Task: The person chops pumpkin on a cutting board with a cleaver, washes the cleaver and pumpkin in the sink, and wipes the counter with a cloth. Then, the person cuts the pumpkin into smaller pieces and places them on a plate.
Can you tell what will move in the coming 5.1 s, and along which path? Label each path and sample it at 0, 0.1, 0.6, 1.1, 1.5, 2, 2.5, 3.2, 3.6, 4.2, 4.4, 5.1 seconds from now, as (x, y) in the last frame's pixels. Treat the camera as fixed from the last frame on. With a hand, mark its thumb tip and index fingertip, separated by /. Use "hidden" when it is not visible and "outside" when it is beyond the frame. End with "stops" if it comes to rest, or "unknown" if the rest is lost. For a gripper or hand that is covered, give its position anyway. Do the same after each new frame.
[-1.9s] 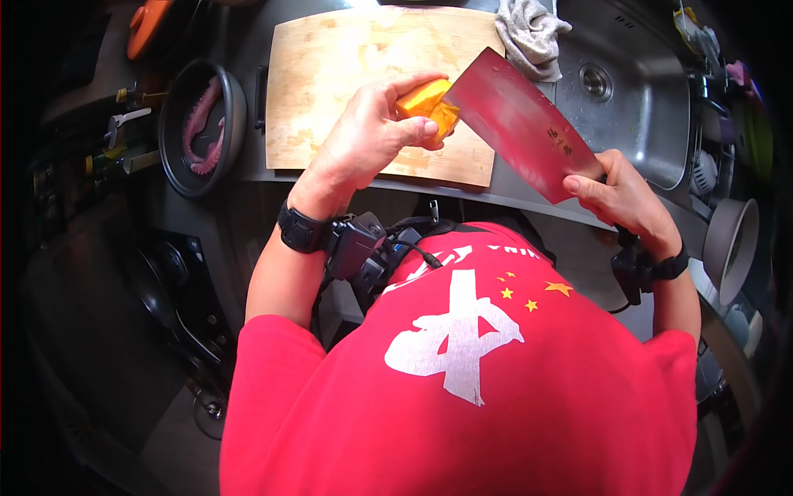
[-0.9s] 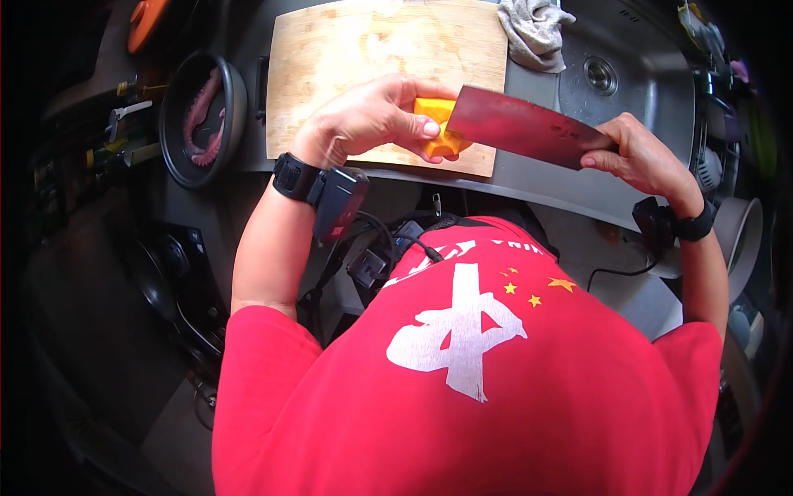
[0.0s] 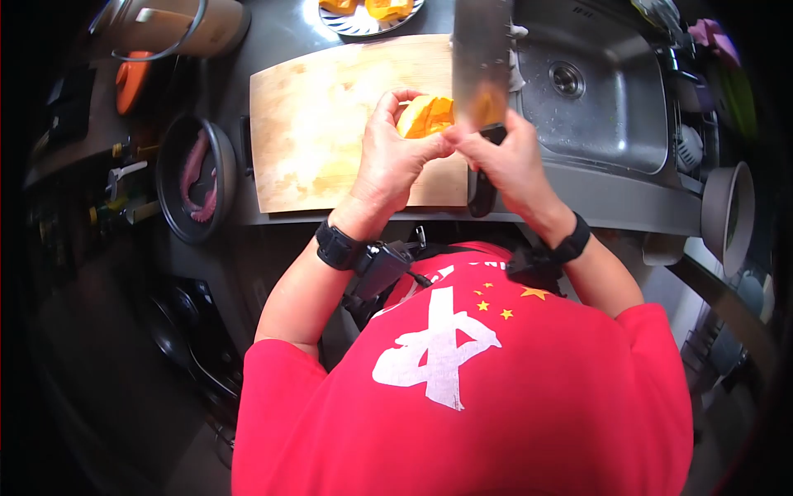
steel cleaver with black handle: (481, 72) (475, 66) (590, 90) (715, 246) (725, 223) (406, 103) (346, 117) (375, 125) (422, 106) (429, 79) (424, 64) (412, 81)
orange pumpkin chunk: (426, 118) (435, 119) (452, 141) (421, 134) (405, 114) (387, 118) (387, 124) (389, 126) (357, 124) (358, 86) (359, 72) (350, 88)
left hand: (449, 129)/(426, 92) (463, 136)/(442, 95) (472, 143)/(466, 120) (432, 125)/(429, 111) (407, 117)/(400, 95) (384, 126)/(366, 120) (368, 133)/(362, 129) (377, 138)/(363, 133) (355, 128)/(341, 122) (391, 85)/(390, 67) (357, 68)/(360, 58) (348, 83)/(348, 84)
right hand: (451, 129)/(463, 122) (446, 128)/(464, 119) (567, 139)/(568, 141) (695, 256)/(708, 259) (699, 239)/(698, 241) (451, 154)/(454, 146) (418, 140)/(420, 137) (426, 156)/(432, 152) (454, 141)/(460, 151) (457, 114)/(461, 127) (450, 98)/(448, 106) (449, 114)/(457, 125)

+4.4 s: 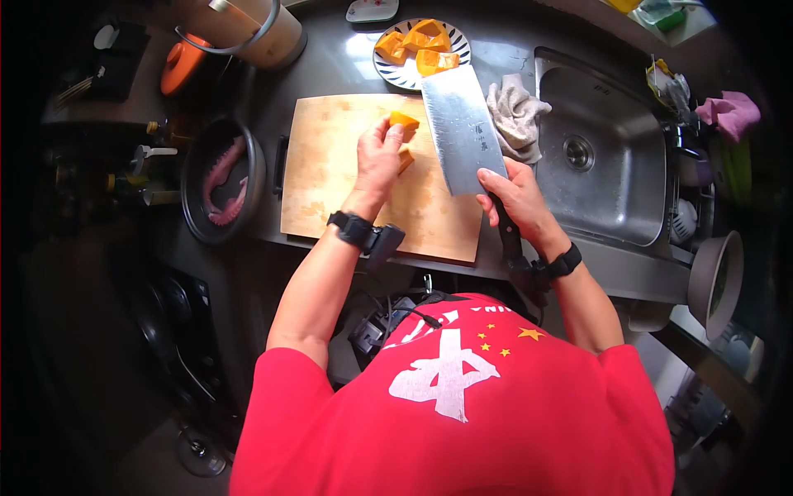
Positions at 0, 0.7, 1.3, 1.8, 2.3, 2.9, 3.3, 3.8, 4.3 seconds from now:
steel cleaver with black handle: (463, 133) (450, 144) (439, 154) (405, 144) (459, 137) (446, 95) (515, 117) (523, 131) (530, 133)
orange pumpkin chunk: (404, 125) (391, 138) (393, 144) (395, 143) (393, 146) (407, 69) hidden hidden hidden
orange pumpkin chunk: (436, 61) (436, 61) (436, 61) (436, 61) (436, 61) (436, 61) (436, 61) (454, 58) (438, 60)
left hand: (403, 122)/(406, 113) (391, 133)/(390, 133) (383, 145)/(382, 149) (388, 144)/(378, 143) (412, 168)/(387, 132) (423, 78)/(402, 57) (420, 67)/(409, 48) (465, 67)/(449, 53) (450, 57)/(424, 42)
right hand: (480, 167)/(476, 172) (476, 180)/(481, 190) (468, 190)/(477, 193) (449, 165)/(456, 164) (481, 166)/(485, 175) (462, 134)/(473, 138) (525, 157)/(521, 163) (530, 169)/(528, 177) (538, 176)/(534, 182)

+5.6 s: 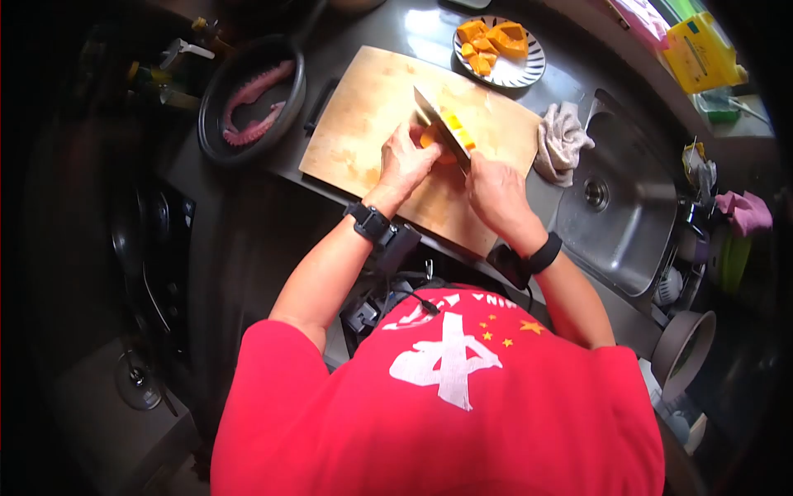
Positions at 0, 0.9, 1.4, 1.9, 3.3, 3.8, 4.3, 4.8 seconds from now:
steel cleaver with black handle: (444, 128) (443, 136) (471, 100) (465, 112) (483, 128) (522, 141) (526, 97) (577, 119)
orange pumpkin chunk: (449, 136) (442, 144) (464, 125) (462, 129) (458, 143) (488, 134) (507, 76) (507, 69)
left hand: (433, 145)/(419, 131) (425, 160)/(412, 155) (465, 140)/(452, 121) (455, 140)/(449, 120) (457, 167)/(450, 120) (480, 158)/(466, 103) (530, 88)/(502, 54) (482, 34)/(473, 17)
right hand: (475, 168)/(478, 170) (469, 179)/(475, 179) (502, 147)/(511, 146) (499, 147)/(501, 148) (499, 163)/(505, 172) (526, 170)/(527, 177) (523, 133)/(521, 138) (572, 149)/(567, 157)

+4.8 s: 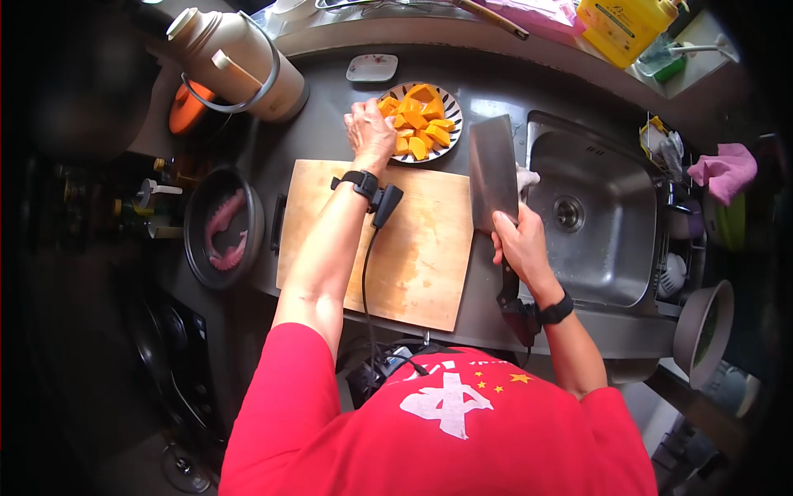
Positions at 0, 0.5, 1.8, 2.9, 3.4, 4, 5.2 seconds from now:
steel cleaver with black handle: (494, 175) (497, 194) (388, 231) (419, 255) (423, 256) (424, 245) (452, 242)
orange pumpkin chunk: (385, 108) (388, 105) (371, 230) (374, 233) stops
left hand: (390, 114)/(377, 100) (384, 112)/(382, 94) (377, 236)/(361, 226) (362, 237)/(358, 222) (362, 238)/(361, 221) (364, 234)/(364, 220) (370, 234)/(358, 224)
right hand: (496, 210)/(496, 217) (502, 232)/(500, 237) (413, 268)/(424, 265) (446, 285)/(457, 293) (450, 279)/(459, 285) (457, 258)/(470, 262) (475, 276)/(478, 283)

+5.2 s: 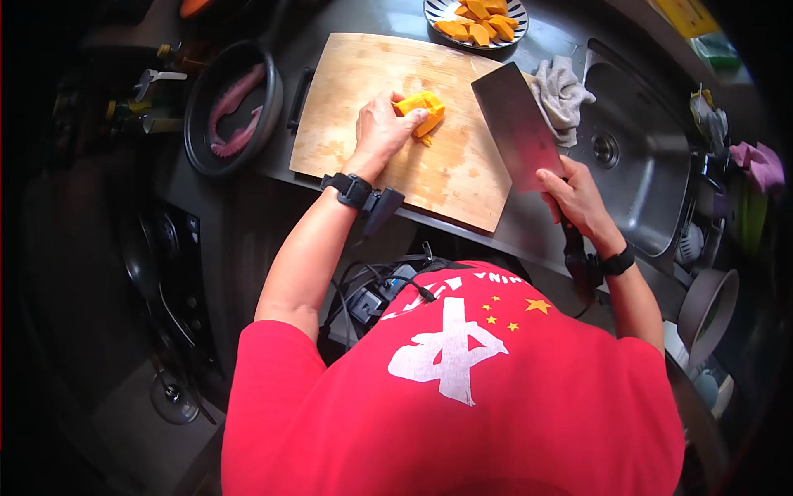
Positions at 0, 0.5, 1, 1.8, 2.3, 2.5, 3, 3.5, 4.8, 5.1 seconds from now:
steel cleaver with black handle: (518, 128) (467, 155) (477, 153) (491, 148) (485, 142) (481, 142) (464, 150) (468, 132) (483, 158) (477, 160)
left hand: (416, 110)/(402, 100) (420, 120)/(414, 102) (424, 131)/(432, 101) (438, 127)/(430, 96) (419, 117)/(417, 86) (421, 118)/(418, 89) (420, 119)/(417, 88) (420, 124)/(418, 91) (422, 128)/(414, 96) (423, 129)/(417, 97)
right hand: (540, 168)/(540, 178) (526, 196)/(525, 189) (536, 192)/(534, 187) (517, 187)/(524, 202) (518, 183)/(522, 186) (513, 180)/(518, 185) (513, 182)/(520, 182) (526, 167)/(529, 171) (508, 198)/(508, 208) (500, 201)/(502, 213)

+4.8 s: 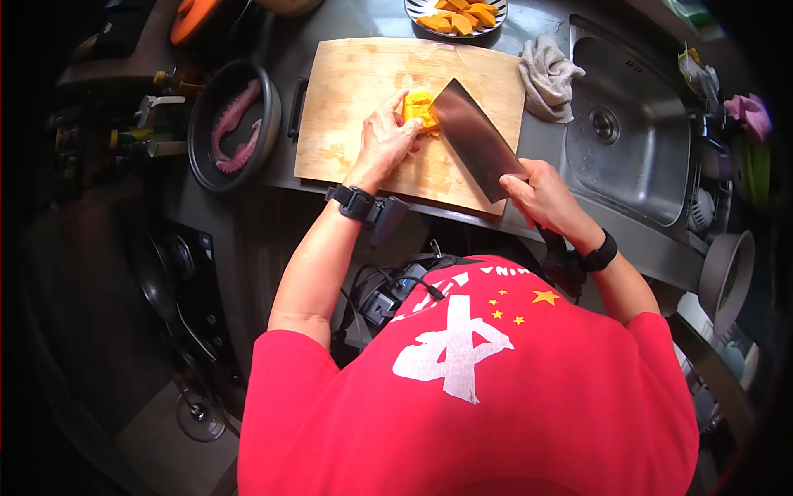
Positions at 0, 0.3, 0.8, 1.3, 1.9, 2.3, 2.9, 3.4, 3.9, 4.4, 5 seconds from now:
steel cleaver with black handle: (478, 140) (474, 143) (464, 140) (471, 129) (449, 135) (461, 138) (464, 139) (463, 138) (459, 131) (485, 134) (507, 125)
orange pumpkin chunk: (420, 112) (419, 112) (418, 110) (415, 106) (415, 103) (423, 103) (428, 108) (427, 109) (424, 107) (386, 103) (378, 102)
left hand: (417, 120)/(405, 91) (418, 121)/(408, 92) (416, 117)/(407, 93) (414, 113)/(402, 90) (405, 113)/(396, 91) (425, 118)/(411, 69) (427, 127)/(426, 86) (438, 127)/(424, 90) (435, 119)/(416, 84) (401, 108)/(373, 80) (417, 104)/(411, 75)
right hand: (508, 176)/(510, 187) (501, 180)/(505, 193) (507, 178)/(516, 181) (504, 167)/(501, 172) (509, 171)/(508, 170) (516, 173)/(515, 171) (518, 177)/(518, 177) (514, 176)/(515, 175) (505, 175)/(513, 176) (512, 171)/(515, 184) (528, 158)/(534, 171)

